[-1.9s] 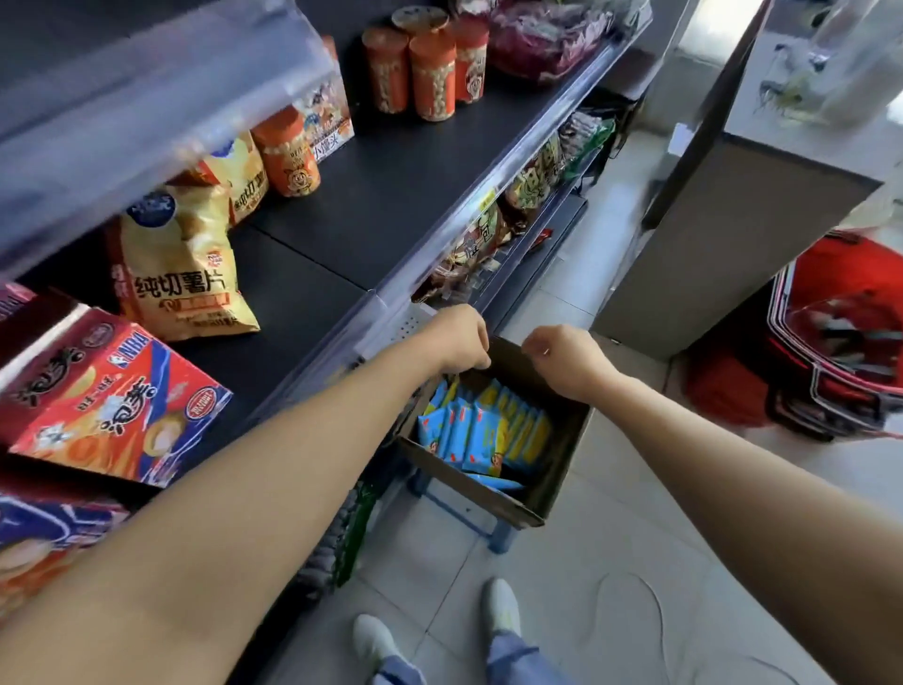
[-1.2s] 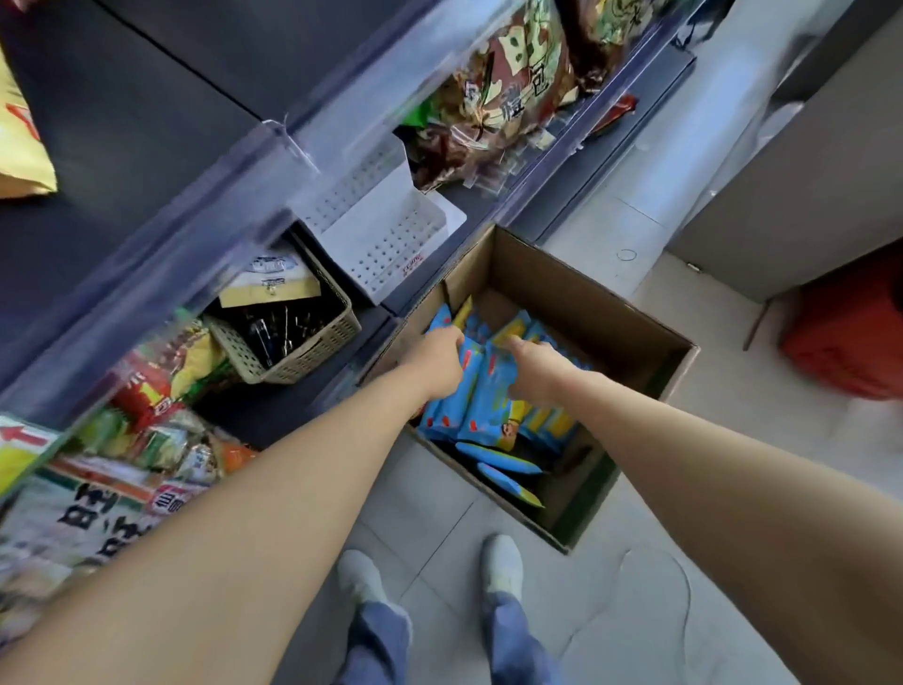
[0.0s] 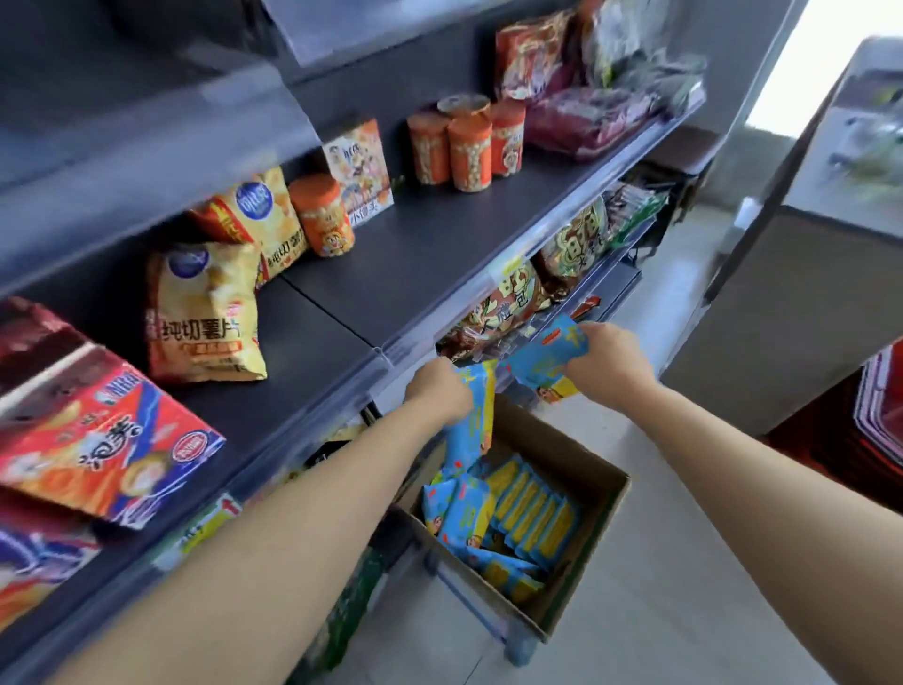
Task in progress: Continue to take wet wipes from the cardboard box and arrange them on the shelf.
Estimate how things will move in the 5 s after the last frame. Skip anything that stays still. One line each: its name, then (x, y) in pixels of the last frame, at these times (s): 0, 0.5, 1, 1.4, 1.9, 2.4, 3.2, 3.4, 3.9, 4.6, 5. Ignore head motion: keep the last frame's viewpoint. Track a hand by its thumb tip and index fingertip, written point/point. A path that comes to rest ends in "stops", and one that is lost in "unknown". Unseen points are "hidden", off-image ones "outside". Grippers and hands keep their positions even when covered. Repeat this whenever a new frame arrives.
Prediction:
blue and yellow wet wipes pack: (470, 417) (351, 302) outside outside outside hidden outside outside hidden hidden hidden
blue and yellow wet wipes pack: (550, 357) (434, 70) hidden hidden outside outside outside outside outside stops
left hand: (459, 392)/(451, 379) (316, 224)/(311, 227) unknown
right hand: (580, 358)/(568, 343) (480, 110)/(488, 52) outside outside outside outside outside outside outside (541, 434)/(530, 428) (543, 500)/(534, 499)

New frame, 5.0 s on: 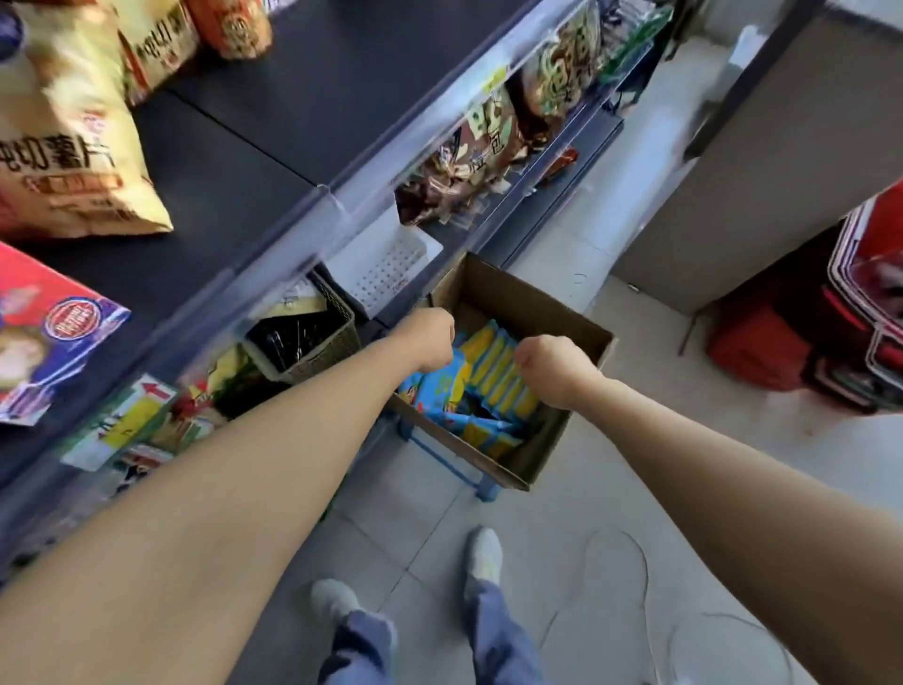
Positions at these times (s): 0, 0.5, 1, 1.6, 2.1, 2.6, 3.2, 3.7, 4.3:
blue and yellow wet wipes pack: (443, 384) (445, 386) (452, 383) (482, 248) hidden hidden hidden hidden hidden
blue and yellow wet wipes pack: (477, 422) (467, 421) (457, 420) (532, 316) outside hidden hidden hidden hidden
left hand: (446, 354)/(446, 350) (438, 365)/(443, 351) (440, 364)/(444, 352) (450, 229)/(453, 206) unknown
right hand: (532, 363)/(520, 362) (489, 417)/(481, 405) (482, 426)/(476, 416) (550, 327)/(553, 316) outside unknown

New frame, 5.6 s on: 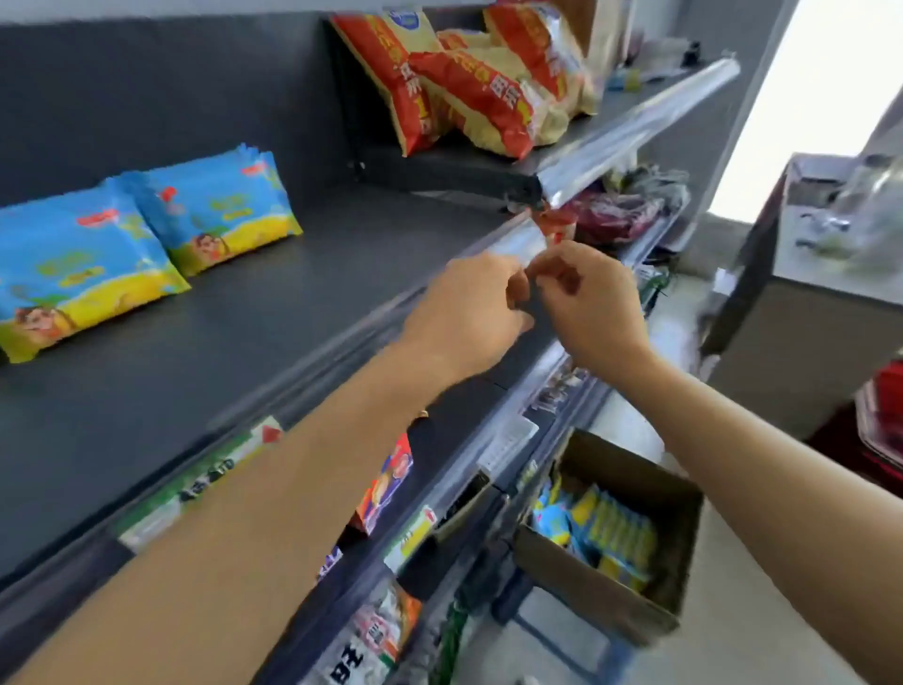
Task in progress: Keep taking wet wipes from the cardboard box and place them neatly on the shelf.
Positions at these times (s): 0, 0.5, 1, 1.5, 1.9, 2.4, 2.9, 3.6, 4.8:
blue and yellow wet wipes pack: hidden (588, 504) (567, 524) (560, 528) (578, 495) (614, 416) (546, 300) outside outside
blue and yellow wet wipes pack: hidden (621, 486) (592, 504) (582, 519) (596, 508) (656, 451) (635, 293) outside outside
left hand: (532, 314)/(526, 297) (608, 464)/(605, 460) (555, 505)/(557, 499) (556, 511)/(555, 504) (562, 487)/(559, 483) (588, 424)/(588, 416) (523, 294)/(502, 274) outside outside
right hand: (547, 280)/(528, 272) (669, 454)/(650, 449) (610, 505)/(597, 498) (587, 502)/(585, 503) (587, 481)/(597, 482) (667, 446)/(662, 436) (664, 291)/(641, 231) outside outside

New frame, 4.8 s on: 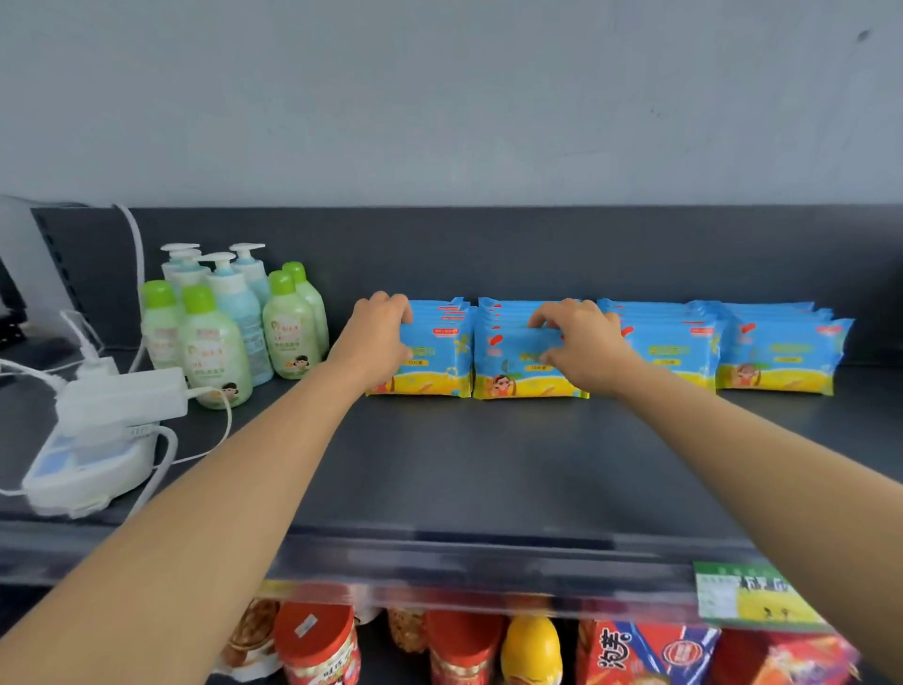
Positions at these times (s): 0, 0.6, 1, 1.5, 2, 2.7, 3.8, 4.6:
left hand: (407, 348)/(404, 318) (405, 355)/(401, 311) (492, 335)/(490, 312) outside outside outside outside outside
right hand: (543, 351)/(531, 323) (550, 343)/(544, 303) (569, 346)/(565, 312) outside outside outside outside outside

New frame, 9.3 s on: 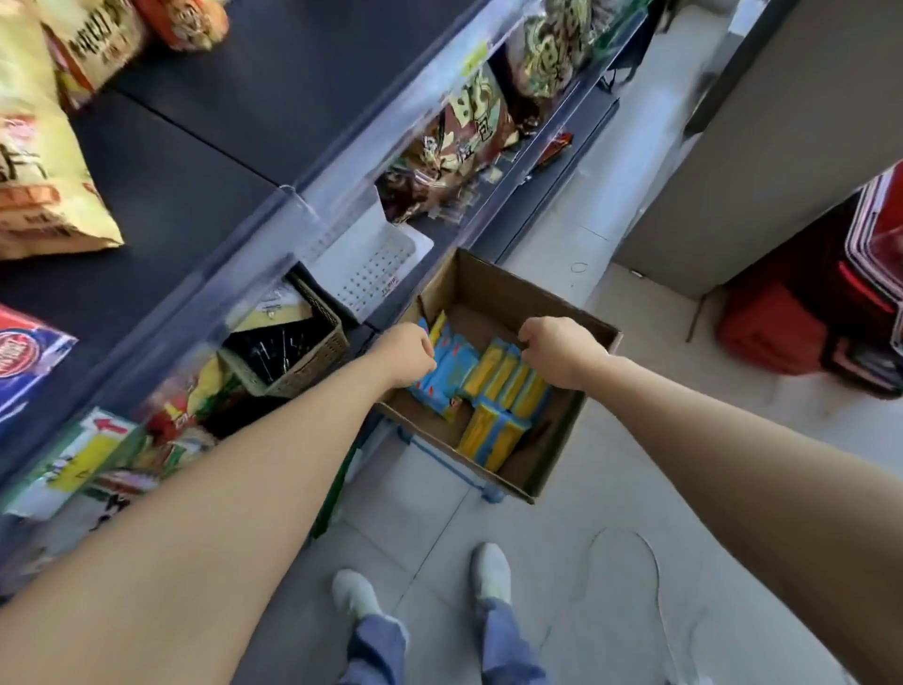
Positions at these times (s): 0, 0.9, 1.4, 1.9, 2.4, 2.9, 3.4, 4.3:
blue and yellow wet wipes pack: (449, 367) (464, 368) (468, 374) (473, 380) (452, 326) (293, 34) hidden hidden
blue and yellow wet wipes pack: (484, 369) (487, 370) (489, 373) (497, 381) (506, 324) outside hidden hidden
left hand: (433, 363)/(430, 366) (456, 366)/(451, 362) unknown
right hand: (528, 345)/(521, 334) (499, 355)/(504, 341) (503, 337)/(496, 333) (484, 340)/(504, 338) (527, 289)/(508, 293) outside unknown

